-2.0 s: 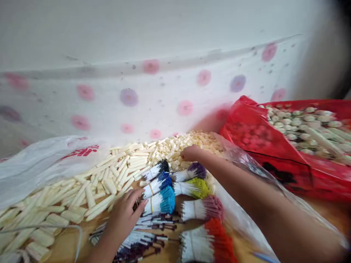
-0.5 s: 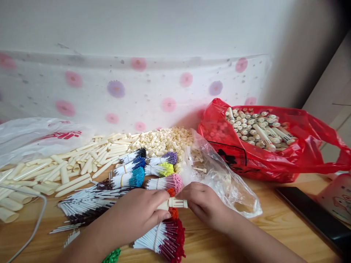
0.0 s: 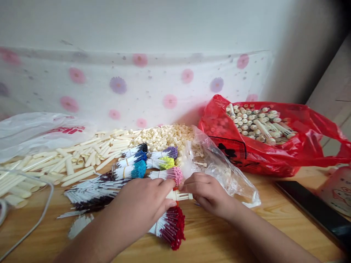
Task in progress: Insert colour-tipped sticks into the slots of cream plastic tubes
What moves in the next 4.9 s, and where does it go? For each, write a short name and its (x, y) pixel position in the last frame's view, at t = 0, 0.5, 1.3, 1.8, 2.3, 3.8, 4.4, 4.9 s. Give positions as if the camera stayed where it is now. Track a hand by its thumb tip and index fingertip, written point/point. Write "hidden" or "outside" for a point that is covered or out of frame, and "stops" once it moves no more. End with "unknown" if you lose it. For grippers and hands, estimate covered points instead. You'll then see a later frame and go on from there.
cream slotted plastic tube: (184, 196) (193, 188) (179, 194) (176, 189) (179, 195) (178, 197) (177, 193) (179, 208)
cream tapered plastic barrel: (172, 196) (171, 196) (170, 197) (167, 190) (170, 197) (174, 199) (173, 196) (173, 209)
left hand: (174, 201)/(171, 194) (183, 197)/(180, 186) (170, 200)/(169, 198) (169, 195)/(165, 194) (172, 201)/(166, 199) (179, 205)/(174, 209) (175, 199)/(172, 194) (185, 217)/(186, 213)
right hand: (193, 189)/(181, 194) (198, 187)/(186, 191) (177, 198)/(178, 195) (178, 202)/(175, 187) (178, 195)/(180, 192) (181, 186)/(179, 194) (180, 181)/(175, 185) (174, 201)/(177, 201)

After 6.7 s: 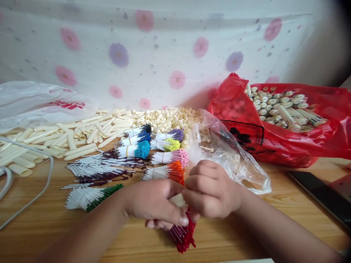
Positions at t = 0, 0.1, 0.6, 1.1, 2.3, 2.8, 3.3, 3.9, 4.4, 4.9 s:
cream slotted plastic tube: (184, 202) (187, 199) (185, 175) (208, 203) stops
cream tapered plastic barrel: (176, 200) (179, 199) (179, 177) (182, 197) stops
cream plastic plunger with thin stem: hidden hidden hidden hidden (205, 144) (188, 174) (190, 148) (189, 159) (190, 157) (187, 160)
left hand: (191, 222)/(188, 222) (189, 215)/(187, 216) (180, 177)/(176, 173) (195, 199)/(194, 172) (187, 181)/(190, 172) (180, 170)/(184, 164) (176, 163)/(174, 162) (177, 164)/(182, 159) (175, 162)/(177, 161) (175, 162)/(177, 163)
right hand: (190, 214)/(185, 198) (189, 201)/(188, 197) (184, 164)/(186, 170) unknown

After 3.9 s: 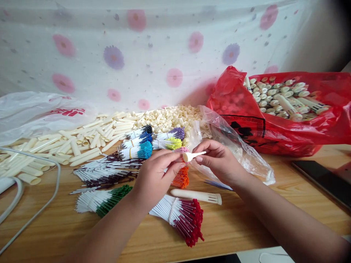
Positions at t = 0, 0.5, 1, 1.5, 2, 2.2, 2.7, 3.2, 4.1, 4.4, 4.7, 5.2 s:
cream plastic plunger with thin stem: (191, 156) (191, 154) (189, 157) (189, 162) (191, 158) (189, 159) (188, 159) (188, 160) (187, 158) (186, 159) (186, 162) (185, 167)
left hand: (180, 162)/(184, 157) (177, 160)/(180, 159) (178, 160)/(180, 161) (180, 166)/(182, 167) (181, 164)/(181, 158) (179, 161)/(182, 166) (179, 162)/(181, 163) (178, 160)/(181, 163) (178, 159)/(180, 160) (178, 160)/(181, 165) (177, 163)/(179, 166) (176, 169)/(180, 169)
right hand: (196, 161)/(199, 154) (196, 158)/(198, 154) (193, 162)/(196, 157) (194, 156)/(197, 169) (194, 162)/(197, 159) (193, 163)/(196, 160) (192, 160)/(195, 163) (192, 161)/(192, 161) (194, 160)/(197, 165) (194, 160)/(200, 168) (192, 161)/(203, 172) (190, 166)/(200, 176)

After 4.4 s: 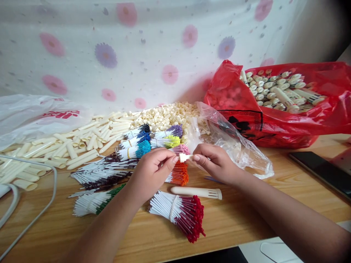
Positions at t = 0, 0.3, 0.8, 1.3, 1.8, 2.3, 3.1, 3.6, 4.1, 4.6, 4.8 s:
cream plastic plunger with thin stem: (184, 157) (184, 160) (184, 165) (182, 160) (181, 167) (184, 172) (220, 163) (196, 202) (196, 184) (202, 162) (207, 154)
red-tipped white stick: hidden hidden hidden hidden hidden hidden hidden hidden (181, 189) (189, 171) (196, 163)
left hand: (176, 158)/(179, 163) (175, 161)/(178, 164) (174, 167)/(179, 167) (176, 163)/(177, 165) (176, 162)/(171, 175) (181, 170)/(176, 179) (174, 226)/(171, 200) (170, 214)/(164, 196) (171, 214)/(168, 192) (181, 171)/(177, 171) (186, 173)/(184, 172)
right hand: (193, 157)/(199, 165) (190, 158)/(202, 169) (188, 164)/(198, 173) (191, 157)/(189, 159) (185, 175)/(182, 171) (188, 176)/(191, 184) (193, 170)/(204, 171) (190, 193)/(192, 194) (203, 182)/(204, 185) (204, 165)/(209, 168) (209, 158)/(211, 159)

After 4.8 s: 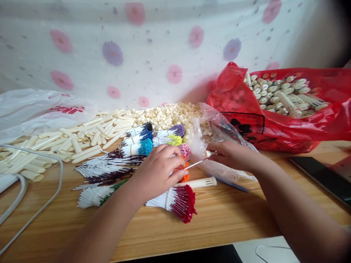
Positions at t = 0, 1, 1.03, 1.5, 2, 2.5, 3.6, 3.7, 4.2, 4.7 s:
cream slotted plastic tube: (208, 182) (147, 124) (147, 125) (156, 133) (153, 139) (164, 160) (165, 178) (165, 178) (169, 180) (170, 178)
cream tapered plastic barrel: (191, 184) (156, 144) (155, 145) (156, 152) (146, 145) hidden hidden hidden hidden hidden
cream plastic plunger with thin stem: (208, 154) (218, 133) (212, 138) hidden hidden hidden hidden hidden hidden hidden
red-tipped white stick: (196, 163) hidden hidden hidden hidden (210, 195) stops
left hand: (187, 171)/(184, 171) (152, 129)/(154, 126) (153, 131)/(154, 128) (160, 141)/(157, 140) (153, 145)/(152, 139) (164, 172)/(164, 163) (165, 193)/(159, 183) (164, 193)/(157, 184) (170, 195)/(162, 185) (169, 194)/(169, 182)
right hand: (209, 159)/(211, 160) (218, 137)/(214, 136) (216, 141)/(212, 139) (218, 145)/(209, 129) (203, 147)/(198, 147) (184, 170)/(182, 167) (212, 189)/(211, 188) (210, 185)/(211, 188) (193, 186)/(189, 190) (190, 187)/(192, 188)

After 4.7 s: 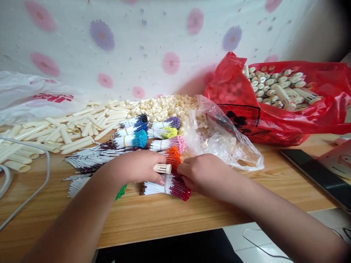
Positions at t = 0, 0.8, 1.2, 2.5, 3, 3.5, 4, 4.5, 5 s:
cream slotted plastic tube: (164, 169) (165, 169) (172, 156) (176, 164) (178, 171) (181, 163) (180, 160) (178, 171) (178, 178)
red-tipped white stick: hidden (185, 169) (177, 163) hidden (177, 172) (180, 166) (182, 162) (182, 172) (180, 181)
left hand: (163, 184)/(163, 172) (163, 183)/(160, 176) (177, 164)/(170, 164) (183, 168)/(193, 156) (186, 174)/(197, 161) (186, 169)/(183, 162) (178, 161)/(178, 160) (180, 165)/(179, 167) (182, 174)/(177, 175)
right hand: (184, 176)/(186, 178) (203, 162)/(205, 166) (192, 152)/(188, 154) unknown

